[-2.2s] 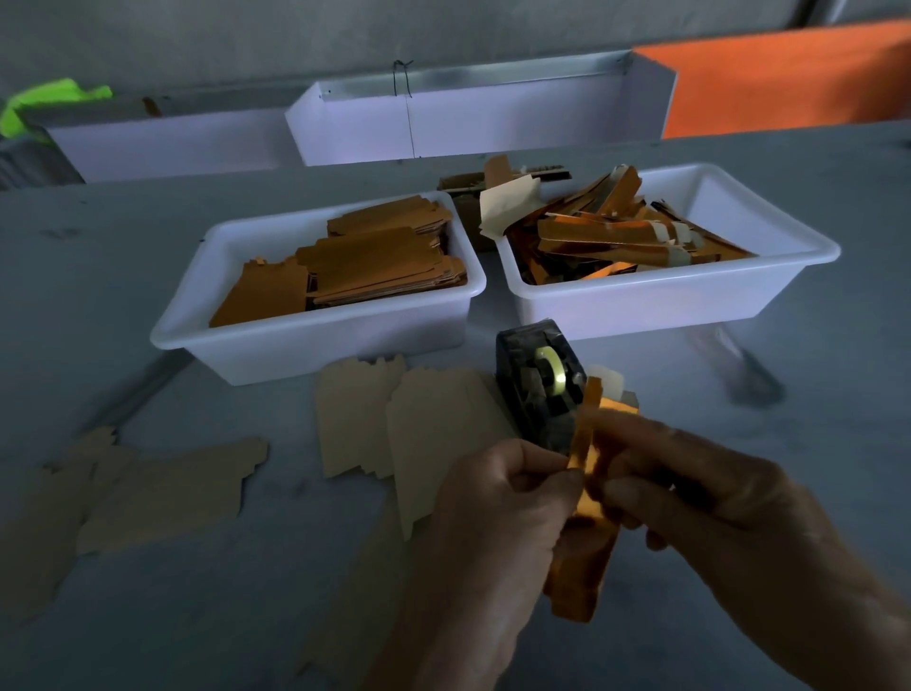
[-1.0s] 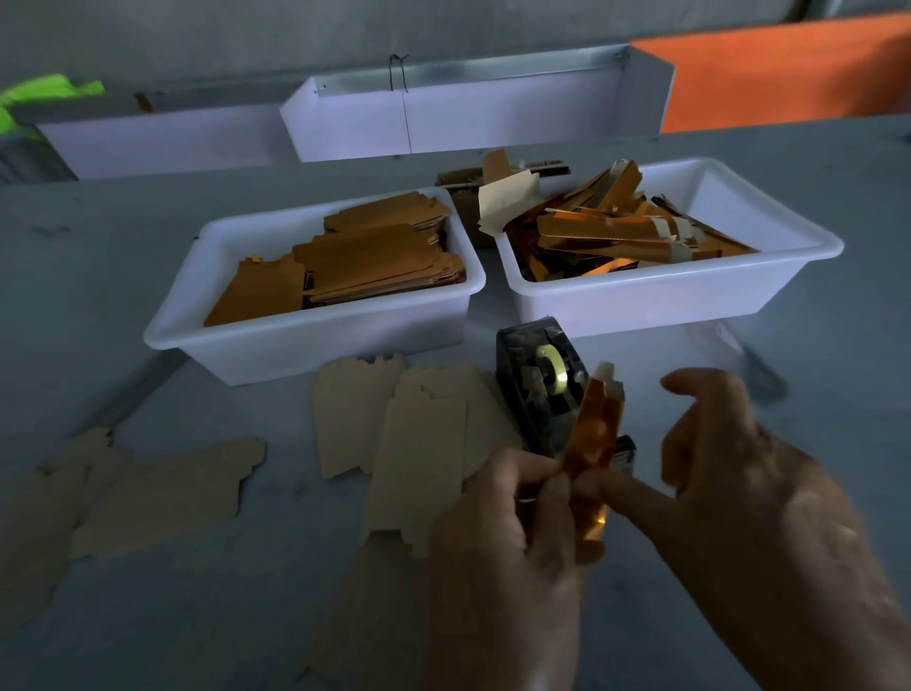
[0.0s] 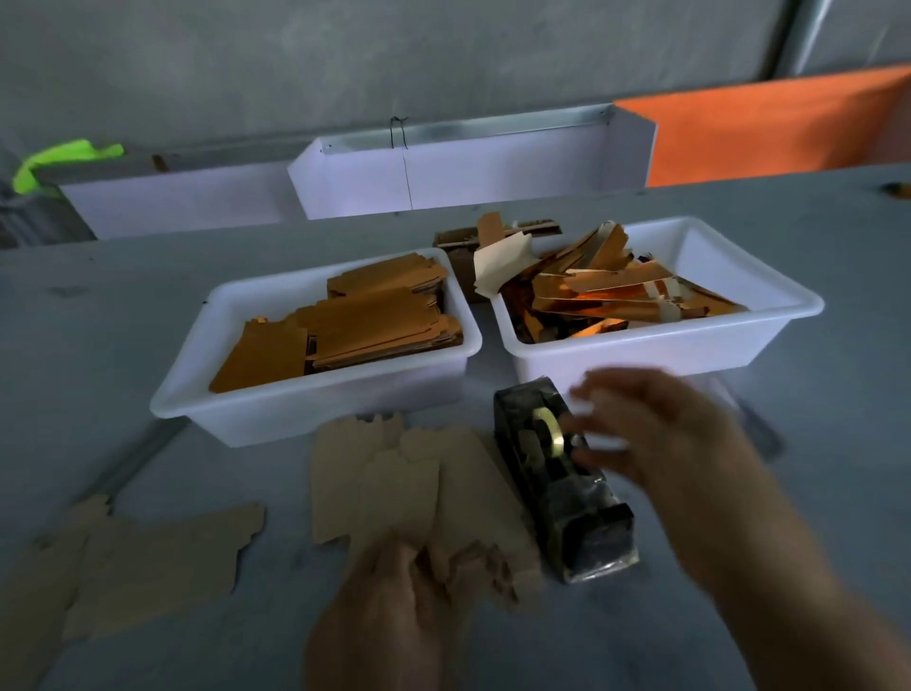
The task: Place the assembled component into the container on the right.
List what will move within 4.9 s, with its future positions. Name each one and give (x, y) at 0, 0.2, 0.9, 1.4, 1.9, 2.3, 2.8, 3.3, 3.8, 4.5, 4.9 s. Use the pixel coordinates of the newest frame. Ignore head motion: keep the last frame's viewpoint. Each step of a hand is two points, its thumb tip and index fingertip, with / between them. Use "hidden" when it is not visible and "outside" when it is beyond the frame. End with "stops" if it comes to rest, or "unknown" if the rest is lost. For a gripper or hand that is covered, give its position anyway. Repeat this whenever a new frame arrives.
copper foil carton 2: (396, 513) (458, 501) (491, 505) (496, 529) (495, 530) (499, 546) (550, 601) (563, 600) (566, 637) (548, 579) (586, 559)
left hand: (420, 579)/(427, 594) (470, 559)/(469, 578) (518, 537)/(491, 516) (547, 541)/(504, 492) (529, 512)/(515, 503) (491, 494)/(529, 584) (551, 579)/(555, 597) (528, 573)/(548, 561) (516, 645)/(554, 632) (517, 530)/(530, 557) (552, 517)/(569, 531)
right hand: (590, 399)/(579, 389) (509, 520)/(487, 499) (510, 539)/(508, 507) (520, 548)/(516, 509) (527, 529)/(517, 507) (509, 554)/(491, 515) (543, 607)/(510, 555) (535, 564)/(517, 551) (522, 591)/(517, 609) (592, 484)/(585, 499) (582, 498)/(574, 511)

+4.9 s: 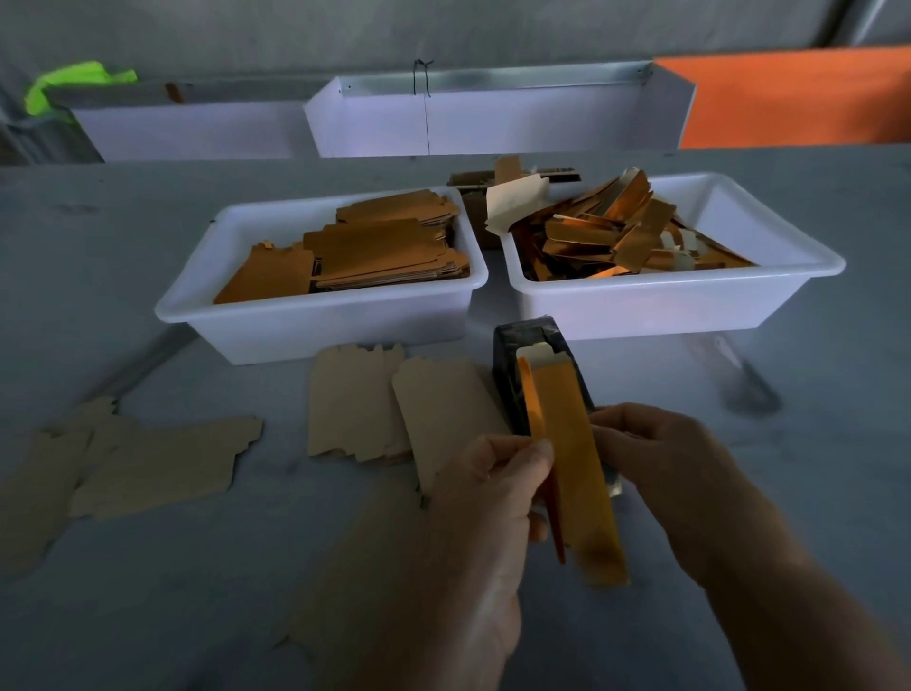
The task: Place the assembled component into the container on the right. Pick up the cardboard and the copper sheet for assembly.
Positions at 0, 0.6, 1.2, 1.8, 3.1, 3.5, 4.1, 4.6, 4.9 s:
copper foil carton 2: (569, 460) (572, 462) (584, 462) (571, 492) (574, 472) (562, 443) (619, 230) stops
copper foil carton 3: (448, 420) (448, 420) (448, 420) (448, 420) (448, 420) (448, 420) (452, 426) (460, 448) (468, 460)
left hand: (541, 438)/(557, 453) (547, 442)/(563, 460) (566, 423)/(573, 442) (566, 472)/(568, 475) (558, 462)/(575, 483) (530, 440)/(532, 382) (474, 529)/(459, 498) (483, 537)/(504, 522) (458, 474)/(396, 428)
right hand: (573, 427)/(563, 437) (586, 453)/(588, 474) (592, 463)/(597, 482) (578, 477)/(556, 473) (547, 480)/(618, 387) (566, 415)/(560, 424) (642, 252)/(631, 235) (520, 476)/(496, 484) (521, 511)/(507, 487)

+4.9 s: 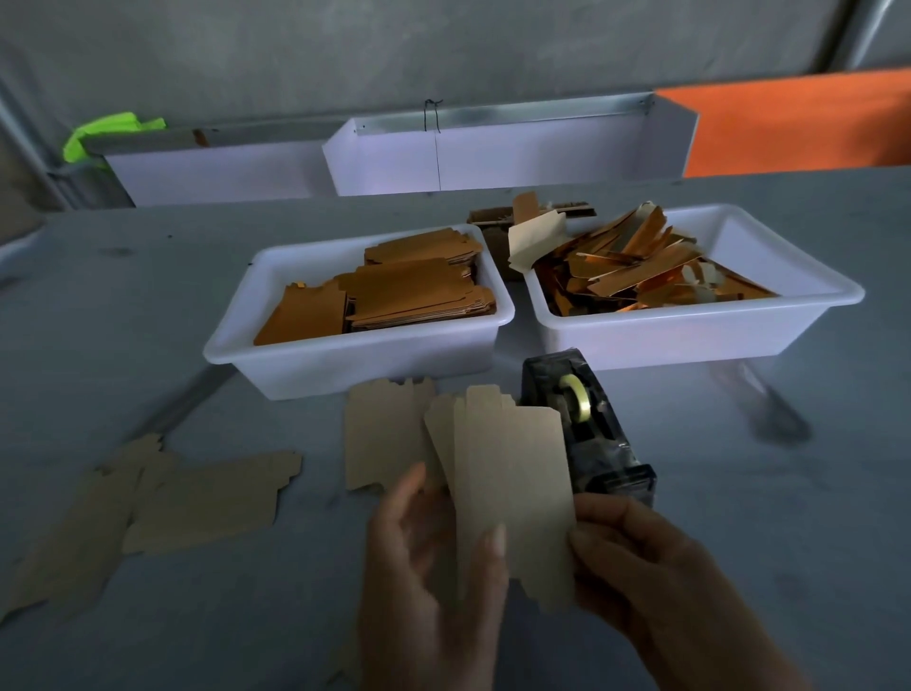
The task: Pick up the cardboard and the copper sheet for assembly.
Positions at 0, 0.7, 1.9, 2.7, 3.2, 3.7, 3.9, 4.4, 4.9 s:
copper foil carton 3: (512, 496) (515, 524) (523, 513) (562, 560) (574, 544) (575, 577) (583, 579) (570, 548) (594, 503)
left hand: (509, 510)/(445, 466) (543, 523)/(519, 482) (553, 491)/(561, 511) (554, 536)/(558, 530) (534, 553)/(534, 589) (576, 584)/(557, 574) (571, 572)/(572, 574) (554, 510)/(550, 537) (572, 476)/(581, 495)
right hand: (563, 544)/(548, 521) (548, 552)/(549, 554) (502, 593)/(536, 493) (568, 537)/(537, 513) (552, 503)/(529, 510) (553, 523)/(534, 534) (560, 525)/(546, 543) (649, 453)/(651, 460) (606, 460)/(602, 477)

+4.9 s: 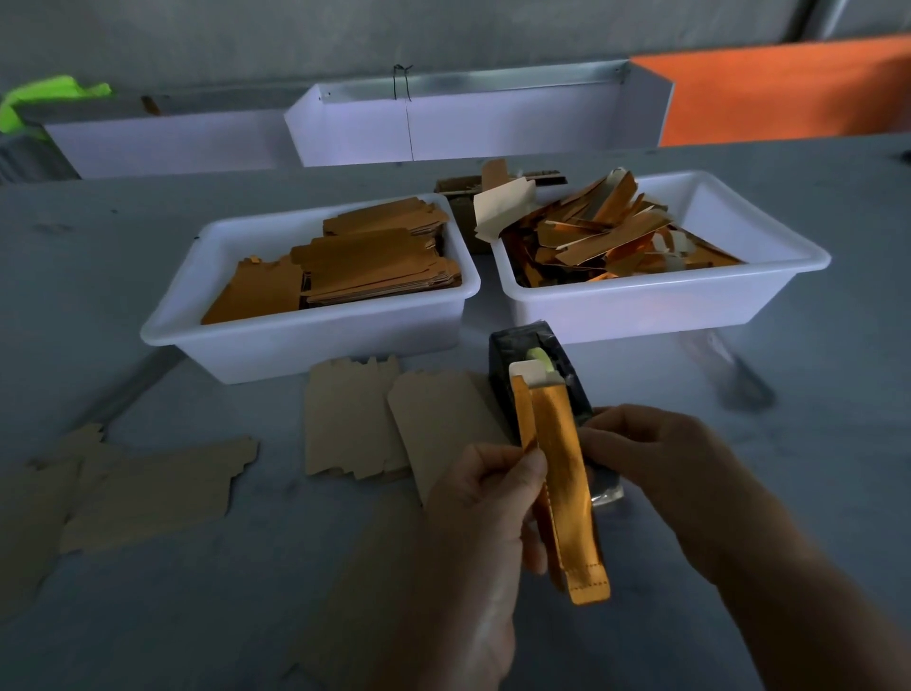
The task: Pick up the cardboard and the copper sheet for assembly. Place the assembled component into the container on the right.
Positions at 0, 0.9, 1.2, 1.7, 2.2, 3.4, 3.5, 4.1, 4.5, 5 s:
copper foil carton 3: (558, 479) (572, 461) (570, 462) (569, 510) (582, 522) (566, 504) (564, 435) (663, 224) stops
copper foil carton 4: (446, 429) (446, 429) (446, 429) (446, 429) (446, 429) (446, 429) (446, 429) (448, 435) (439, 439) (476, 487)
left hand: (537, 452)/(546, 471) (551, 430)/(555, 445) (557, 424)/(558, 434) (565, 483)/(566, 472) (584, 486)/(593, 483) (551, 471)/(509, 414) (518, 447)/(495, 406) (462, 512)/(467, 486) (451, 524)/(452, 493) (475, 537)/(518, 504)
right hand: (572, 434)/(568, 452) (584, 469)/(582, 487) (601, 468)/(603, 485) (617, 521)/(578, 512) (566, 505)/(566, 395) (548, 494)/(556, 471) (558, 423)/(563, 412) (610, 343)/(586, 325) (526, 523)/(513, 518) (509, 522)/(507, 511)

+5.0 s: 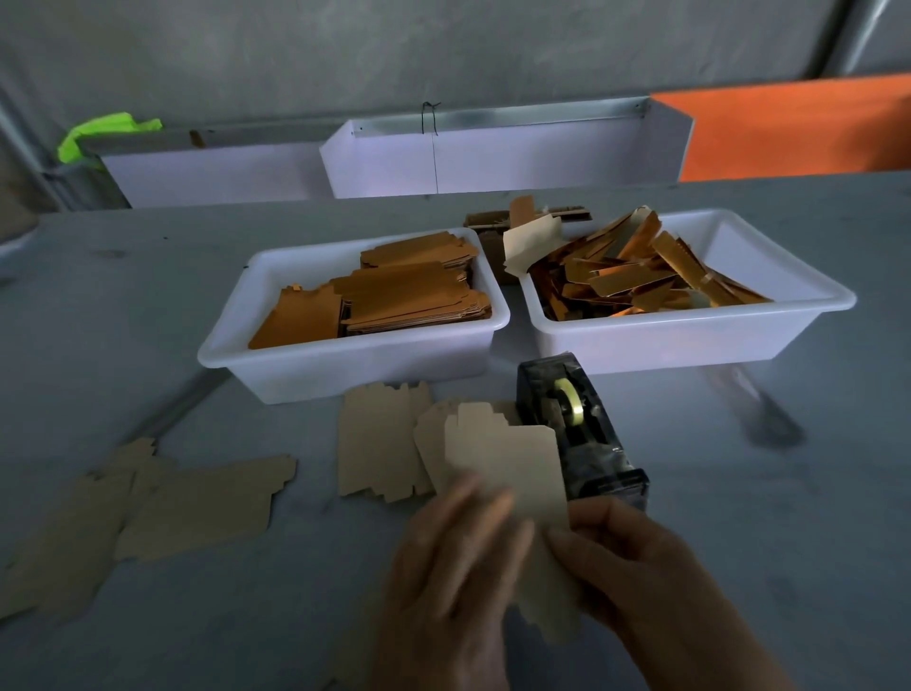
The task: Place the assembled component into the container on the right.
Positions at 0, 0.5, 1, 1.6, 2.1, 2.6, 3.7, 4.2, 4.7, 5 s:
copper foil carton 4: (512, 513) (495, 526) (505, 521) (567, 590) (579, 547) (569, 575) (598, 512) (599, 508) (612, 507) (611, 499)
left hand: (511, 562)/(550, 531) (524, 517)/(500, 495) (526, 513)/(551, 528) (558, 558)/(558, 560) unknown
right hand: (540, 549)/(538, 538) (532, 560)/(535, 538) (478, 601)/(499, 498) (555, 576)/(535, 528) (542, 537)/(528, 542) (546, 540)/(530, 549) (603, 464)/(596, 479) (619, 483)/(615, 504) (607, 499)/(607, 512) (633, 494)/(634, 510)

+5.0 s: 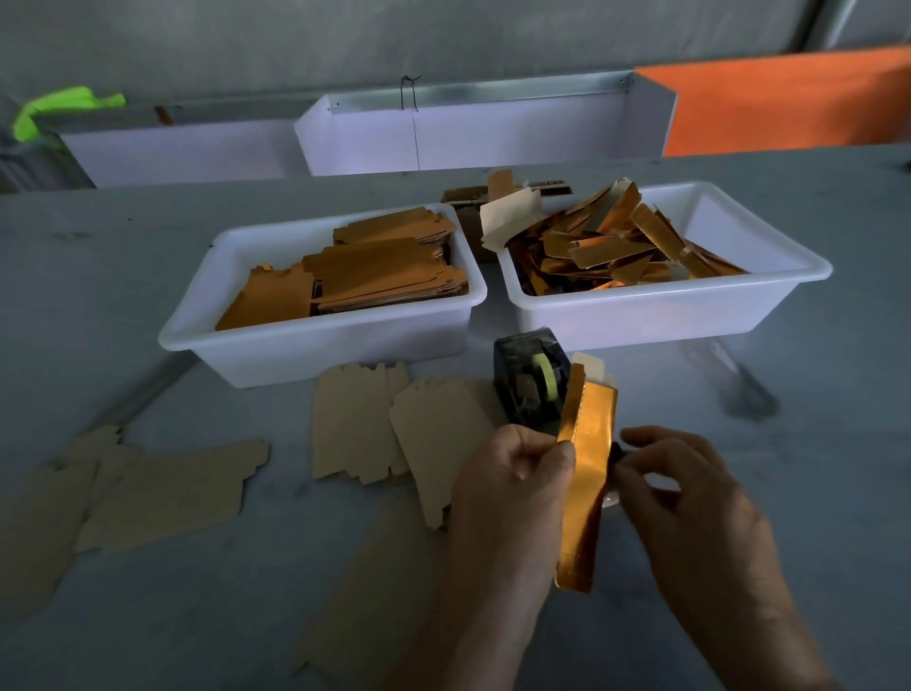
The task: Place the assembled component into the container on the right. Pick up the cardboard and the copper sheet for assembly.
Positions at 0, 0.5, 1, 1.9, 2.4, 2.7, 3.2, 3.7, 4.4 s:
copper foil carton 4: (585, 473) (582, 513) (589, 519) (589, 471) (605, 253) (612, 235) stops
copper foil carton 5: (446, 439) (446, 439) (446, 439) (446, 439) (446, 439) (452, 437) (413, 428) (484, 427) (492, 461)
left hand: (570, 432)/(578, 448) (582, 489)/(583, 484) (591, 494)/(606, 494) (572, 498)/(557, 460) (441, 454)/(403, 441) (446, 461)/(411, 448) (399, 446)/(384, 473) (460, 469)/(453, 459) (513, 455)/(504, 437)
right hand: (609, 468)/(611, 483) (609, 519)/(591, 519) (577, 506)/(597, 400) (580, 525)/(597, 444) (617, 259)/(615, 254) (617, 304)/(600, 285) (554, 436)/(540, 418) (507, 445)/(516, 418) (531, 465)/(529, 473)

